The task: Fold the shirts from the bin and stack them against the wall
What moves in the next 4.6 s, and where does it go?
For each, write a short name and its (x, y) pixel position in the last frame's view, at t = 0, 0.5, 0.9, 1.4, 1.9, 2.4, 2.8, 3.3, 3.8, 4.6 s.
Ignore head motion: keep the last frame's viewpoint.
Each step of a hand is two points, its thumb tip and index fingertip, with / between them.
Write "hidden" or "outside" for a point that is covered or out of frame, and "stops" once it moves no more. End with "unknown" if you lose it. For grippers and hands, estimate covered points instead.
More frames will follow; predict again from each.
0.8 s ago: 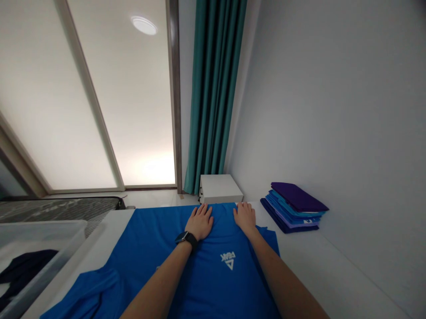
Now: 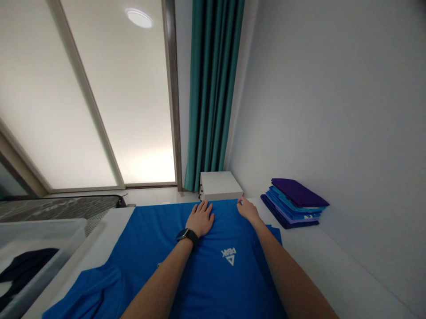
left hand: (213, 214)/(212, 205) (213, 214)/(212, 205) (213, 214)/(212, 204) (211, 214)/(209, 206) (153, 220)/(153, 210) (156, 220)/(153, 209) (156, 217)/(154, 207) (171, 236)/(169, 221) (171, 227)/(170, 213) (169, 225)/(169, 212)
right hand: (240, 205)/(237, 205) (244, 202)/(239, 200) (224, 208)/(227, 200) (224, 210)/(231, 201) (225, 210)/(230, 202) (216, 226)/(220, 213) (213, 224)/(217, 211) (213, 224)/(217, 211) (212, 218)/(216, 208) (210, 243)/(213, 225)

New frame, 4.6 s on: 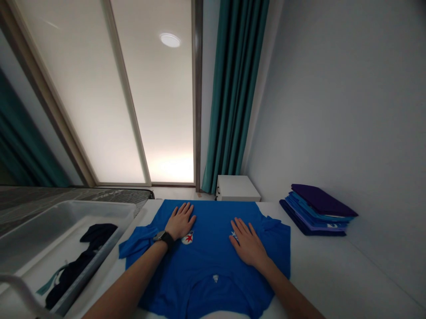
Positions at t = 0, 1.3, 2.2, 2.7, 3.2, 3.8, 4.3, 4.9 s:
blue T-shirt with chest logos: (211, 245) (209, 249) (208, 247) (204, 243) stops
left hand: (194, 216)/(194, 206) (207, 306)/(218, 265) (224, 274)/(234, 252) (258, 232)/(258, 234) (257, 236)/(259, 236) stops
right hand: (229, 234)/(231, 221) (225, 280)/(228, 252) (249, 256)/(241, 245) (269, 248)/(261, 242) (284, 236)/(278, 228) (305, 247)/(295, 238) (307, 262)/(297, 246) (296, 249)/(285, 234)

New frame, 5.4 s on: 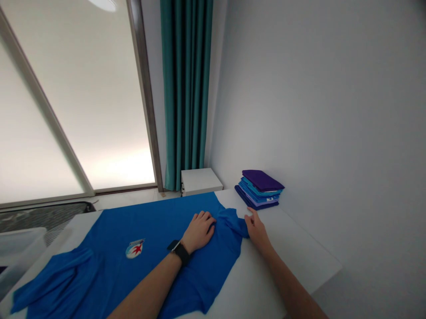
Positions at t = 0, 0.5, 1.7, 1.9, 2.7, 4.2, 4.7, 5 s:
left hand: (213, 226)/(216, 224) (214, 225)/(216, 224) (213, 226)/(216, 225) (214, 226)/(216, 225) (214, 226)/(217, 224) (216, 256)/(218, 263) stops
right hand: (247, 215)/(247, 208) (249, 221)/(249, 209) (234, 214)/(232, 214) (235, 214)/(231, 210) (243, 214)/(241, 205) (243, 220)/(238, 218) (253, 224)/(247, 225) (248, 233)/(249, 236)

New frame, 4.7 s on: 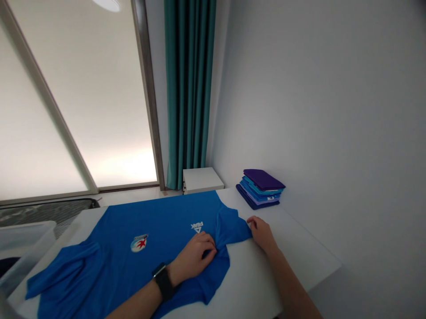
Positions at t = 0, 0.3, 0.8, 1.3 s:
right hand: (254, 222)/(248, 223) (249, 230)/(250, 234) (218, 202)/(218, 199) (206, 206)/(200, 207)

